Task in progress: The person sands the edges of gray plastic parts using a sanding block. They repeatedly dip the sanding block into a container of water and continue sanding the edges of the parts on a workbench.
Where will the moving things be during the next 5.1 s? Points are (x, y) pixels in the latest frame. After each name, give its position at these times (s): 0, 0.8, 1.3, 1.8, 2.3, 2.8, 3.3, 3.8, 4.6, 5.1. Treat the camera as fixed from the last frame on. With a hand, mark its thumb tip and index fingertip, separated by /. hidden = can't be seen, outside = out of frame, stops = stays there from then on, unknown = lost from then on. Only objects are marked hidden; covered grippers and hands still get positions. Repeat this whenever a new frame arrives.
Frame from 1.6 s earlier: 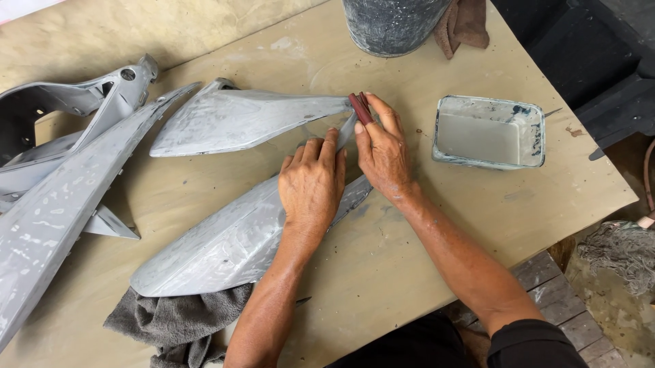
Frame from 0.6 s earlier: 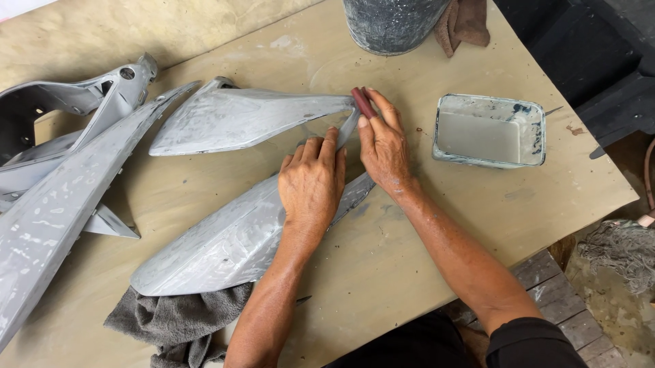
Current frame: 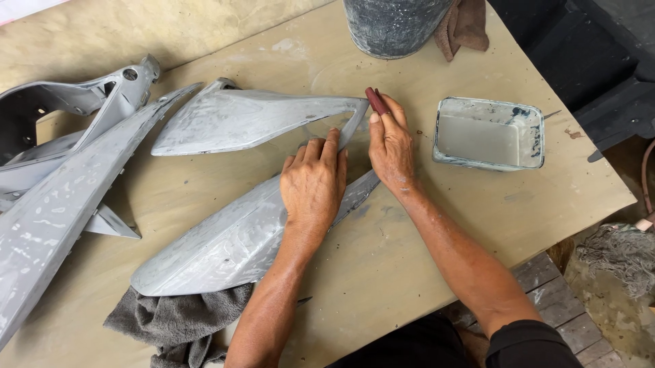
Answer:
dark red sanding block: (376, 101) (371, 101) (365, 104) (371, 103) (363, 109) (370, 105) stops
right hand: (375, 118)/(370, 100) (370, 116)/(365, 99) (363, 119)/(357, 100) (369, 119)/(366, 99) (362, 127)/(359, 104) stops

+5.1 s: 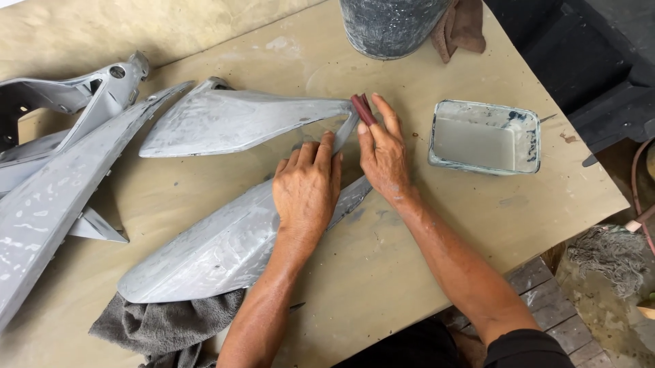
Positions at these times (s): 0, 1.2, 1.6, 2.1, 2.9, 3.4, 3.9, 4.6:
dark red sanding block: (363, 109) (361, 106) (374, 100) (364, 106) (361, 117) (371, 102) (363, 121) (364, 111)
right hand: (362, 128)/(359, 107) (360, 124)/(355, 102) (372, 120)/(371, 95) (362, 124)/(361, 102) (353, 133)/(356, 107) (365, 118)/(368, 98) (356, 137)/(357, 114) (360, 128)/(360, 110)

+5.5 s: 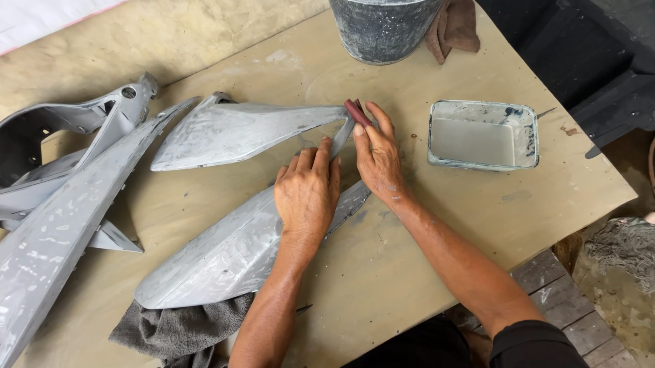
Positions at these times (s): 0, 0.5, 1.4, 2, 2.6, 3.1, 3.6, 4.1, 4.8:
dark red sanding block: (356, 112) (358, 117) (371, 102) (357, 111) (351, 113) (357, 111) (361, 110) (356, 112) (363, 109)
right hand: (356, 130)/(353, 113) (357, 133)/(353, 117) (372, 116)/(372, 97) (358, 127)/(354, 109) (352, 129)/(348, 112) (357, 128)/(352, 113) (362, 125)/(358, 111) (354, 127)/(351, 110) (363, 126)/(360, 110)

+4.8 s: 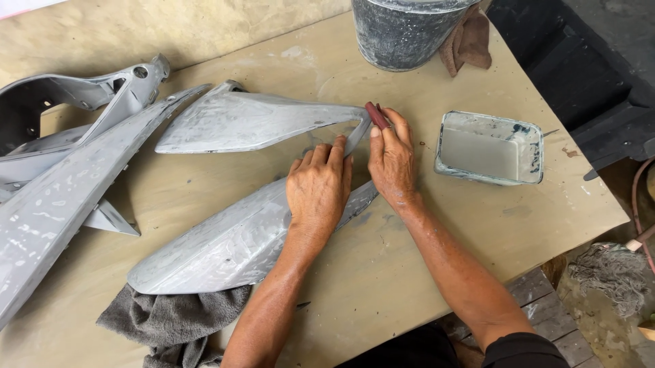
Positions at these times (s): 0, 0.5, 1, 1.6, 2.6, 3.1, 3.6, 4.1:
dark red sanding block: (377, 116) (391, 111) (369, 117) (368, 117) (471, 117) (471, 147) (473, 119) (363, 116)
left hand: (348, 157)/(340, 138) (348, 158)/(340, 139) (347, 157)/(340, 138) (348, 158)/(340, 138) (404, 169)/(404, 141) (456, 177)/(455, 152) (443, 170)/(451, 147) (318, 134)/(316, 97)
right hand: (375, 132)/(373, 116) (385, 128)/(383, 110) (367, 135)/(364, 113) (364, 134)/(362, 111) (466, 127)/(481, 149) (469, 157)/(477, 162) (464, 131)/(481, 145) (355, 137)/(358, 118)

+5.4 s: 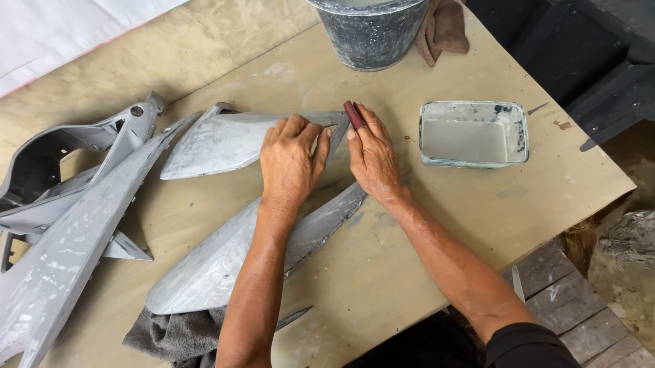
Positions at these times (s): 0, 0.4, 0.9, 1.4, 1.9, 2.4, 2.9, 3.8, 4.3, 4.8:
left hand: (327, 130)/(323, 134) (331, 147)/(320, 147) (331, 146)/(323, 147) (332, 146)/(323, 148) (330, 147)/(323, 149) (329, 146)/(322, 150) (328, 147)/(321, 151) (326, 147)/(320, 152) (325, 146)/(322, 143) (319, 143)/(314, 120)
right hand: (350, 132)/(352, 108) (348, 138)/(347, 114) (347, 139)/(345, 121) (361, 128)/(358, 109) (351, 134)/(349, 117) (349, 133)/(348, 117) (345, 133)/(340, 119) (342, 132)/(339, 114) (348, 131)/(347, 112) (342, 133)/(339, 113)

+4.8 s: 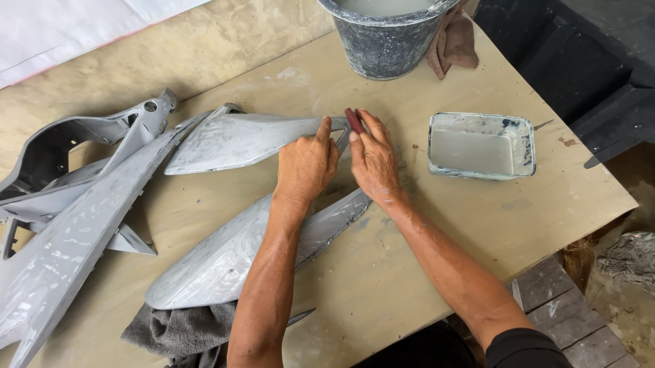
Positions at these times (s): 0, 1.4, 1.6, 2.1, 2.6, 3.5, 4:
dark red sanding block: (354, 121) (361, 119) (353, 128) (359, 123) (354, 130) (372, 116) (355, 129)
right hand: (353, 135)/(351, 116) (358, 135)/(360, 119) (350, 144)/(351, 124) (354, 139)/(361, 120) (352, 144)/(354, 127) (367, 127)/(372, 113) (353, 144)/(354, 128)

